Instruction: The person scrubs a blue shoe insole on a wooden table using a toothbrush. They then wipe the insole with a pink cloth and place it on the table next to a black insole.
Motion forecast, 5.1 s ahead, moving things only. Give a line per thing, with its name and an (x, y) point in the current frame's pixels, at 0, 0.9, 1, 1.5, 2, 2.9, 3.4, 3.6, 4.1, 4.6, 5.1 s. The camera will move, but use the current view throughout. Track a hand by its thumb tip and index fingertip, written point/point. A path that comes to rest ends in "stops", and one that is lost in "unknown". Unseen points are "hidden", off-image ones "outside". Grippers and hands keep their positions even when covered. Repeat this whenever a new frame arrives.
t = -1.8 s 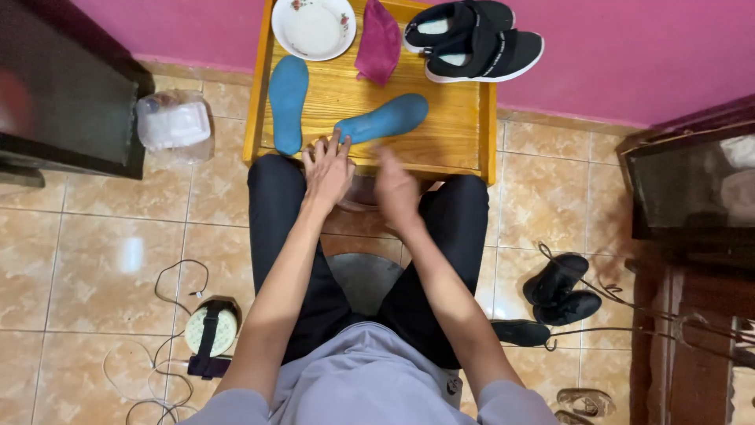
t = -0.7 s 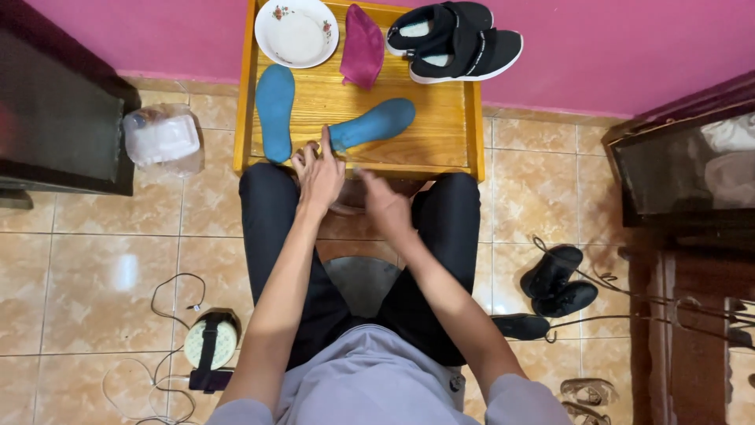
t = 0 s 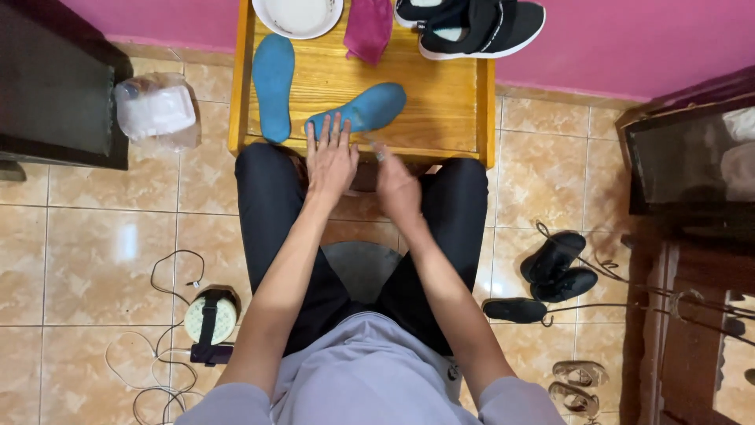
toothbrush: (374, 144) (364, 141) (383, 134) (386, 111) (367, 128) (377, 122) (399, 128) (377, 137) (411, 130) (373, 141) (412, 119)
right hand: (382, 162)/(379, 142) (380, 175)/(370, 145) (396, 158)/(391, 135) (396, 144)/(392, 124) (382, 156)/(369, 131) (385, 145)/(372, 124) (405, 154)/(399, 133) (391, 163)/(379, 137) (418, 160)/(416, 128) (389, 181)/(375, 147) (412, 152)/(408, 126)

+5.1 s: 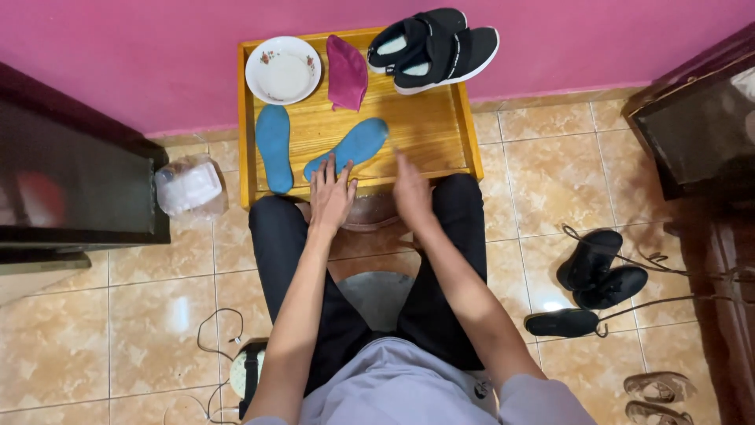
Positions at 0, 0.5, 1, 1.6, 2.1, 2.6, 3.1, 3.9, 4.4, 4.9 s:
toothbrush: (395, 150) (370, 162) (390, 147) (387, 144) (372, 163) (381, 156) (370, 172) (376, 170) (381, 150) (365, 160)
right hand: (402, 179)/(393, 157) (392, 192)/(372, 162) (394, 164)/(388, 148) (395, 163)/(387, 143) (389, 190)/(376, 166) (392, 178)/(382, 155) (383, 191)/(370, 167) (393, 198)/(380, 171) (392, 172)/(382, 150) (381, 179)/(364, 164)

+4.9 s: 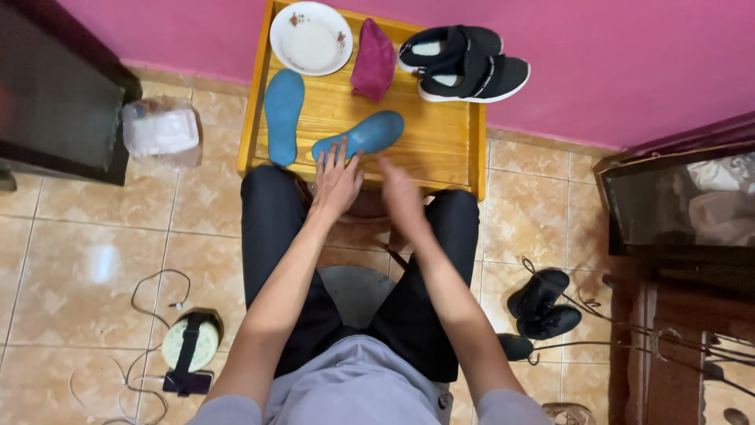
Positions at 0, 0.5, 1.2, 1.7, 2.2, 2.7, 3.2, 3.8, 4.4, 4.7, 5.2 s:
toothbrush: (377, 153) (399, 142) (404, 138) (369, 157) (396, 143) (380, 152) (403, 143) (409, 148) (399, 164) (394, 163) (379, 141)
left hand: (362, 172)/(360, 153) (362, 171)/(361, 152) (362, 173)/(361, 153) (362, 173)/(361, 153) (363, 172)/(362, 152) (362, 173)/(362, 153) (362, 172)/(363, 152) (362, 171)/(364, 153) (363, 171)/(365, 153) (362, 170)/(364, 153) (342, 146)/(345, 130)
right hand: (388, 177)/(375, 158) (402, 169)/(398, 143) (407, 165)/(402, 140) (382, 185)/(370, 160) (400, 163)/(394, 144) (390, 177)/(378, 156) (405, 169)/(403, 143) (416, 171)/(428, 144) (404, 197)/(402, 167) (400, 192)/(397, 163) (386, 157)/(381, 137)

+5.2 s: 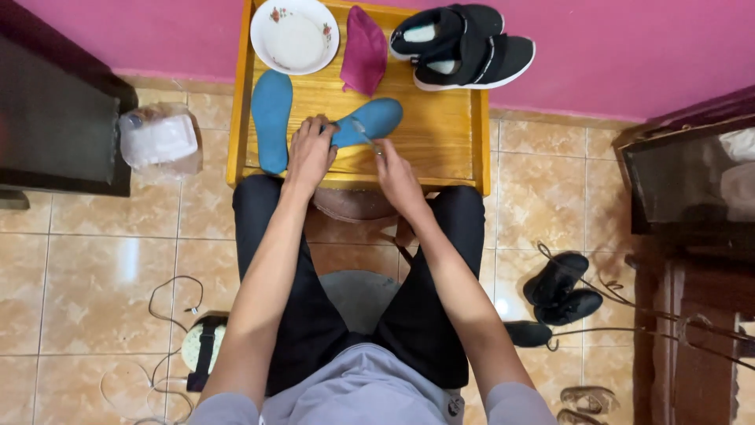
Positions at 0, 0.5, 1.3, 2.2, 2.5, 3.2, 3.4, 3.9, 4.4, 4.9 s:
toothbrush: (370, 143) (404, 127) (388, 129) (378, 135) (370, 143) (369, 142) (387, 129) (387, 138) (396, 132) (375, 155)
left hand: (335, 148)/(337, 131) (348, 146)/(340, 128) (341, 152)/(338, 133) (339, 155)/(343, 142) stops
right hand: (380, 159)/(373, 138) (407, 147)/(406, 128) (391, 144)/(388, 131) (381, 156)/(376, 138) (402, 162)/(378, 143) (379, 159)/(373, 141) (390, 149)/(386, 139) (393, 157)/(386, 145) (403, 154)/(398, 151) (384, 173)/(380, 157)

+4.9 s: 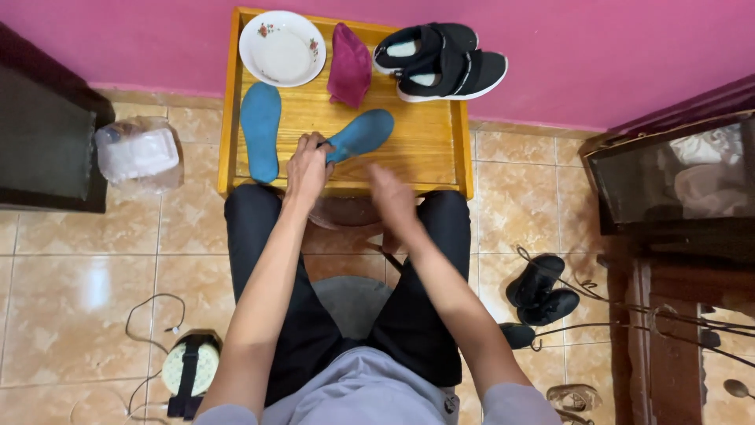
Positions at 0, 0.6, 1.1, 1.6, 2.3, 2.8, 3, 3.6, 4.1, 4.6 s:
blue shoe insole: (352, 138) (351, 137) (350, 137) (350, 135) (351, 135) (350, 139) (348, 139) (358, 141) (362, 128) (361, 123)
toothbrush: (363, 163) (368, 163) (384, 148) (379, 138) (379, 145) (350, 167) (370, 151) (374, 147) (365, 150) (335, 162)
left hand: (332, 165)/(334, 153) (334, 166)/(336, 152) (331, 165)/(334, 153) (332, 165)/(334, 152) (332, 163)/(333, 151) (330, 166)/(324, 123) (329, 165)/(325, 124) (360, 123)/(366, 129) (370, 103)/(352, 120) (369, 92)/(346, 117)
right hand: (372, 180)/(369, 165) (372, 181)/(367, 165) (389, 167)/(387, 152) (381, 155)/(375, 140) (384, 169)/(380, 153) (356, 183)/(351, 170) (374, 170)/(372, 155) (380, 163)/(377, 152) (376, 174)/(366, 151) (343, 183)/(334, 161)

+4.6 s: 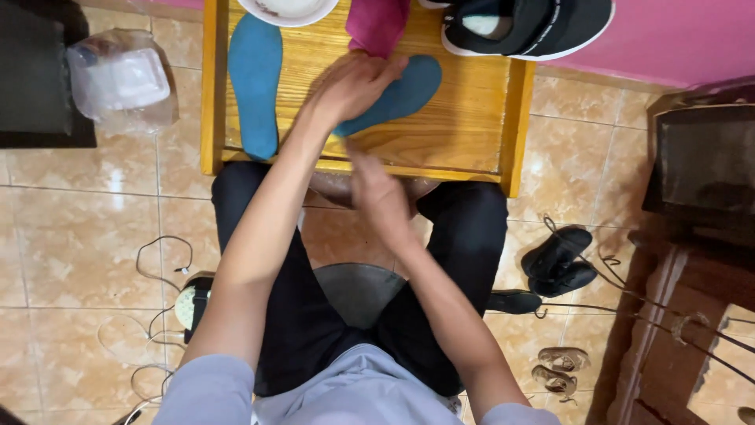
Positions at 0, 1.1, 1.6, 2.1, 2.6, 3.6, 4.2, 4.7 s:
blue shoe insole: (387, 102) (372, 119) (379, 114) (384, 111) (388, 110) (381, 109) stops
toothbrush: (349, 146) (352, 150) (369, 141) (377, 140) (353, 163) (347, 173) (386, 140) (354, 158)
left hand: (403, 56)/(367, 91) (372, 115)/(378, 93) (385, 103)/(383, 86) (384, 101)/(385, 84) (387, 100)/(388, 85) (388, 97)/(387, 85) (387, 96)/(387, 85) (378, 81)/(382, 78)
right hand: (357, 173)/(348, 145) (361, 176)/(353, 145) (379, 167)/(370, 139) (385, 167)/(380, 145) (363, 195)/(357, 163) (351, 201)/(351, 170) (398, 157)/(387, 132) (374, 189)/(359, 157)

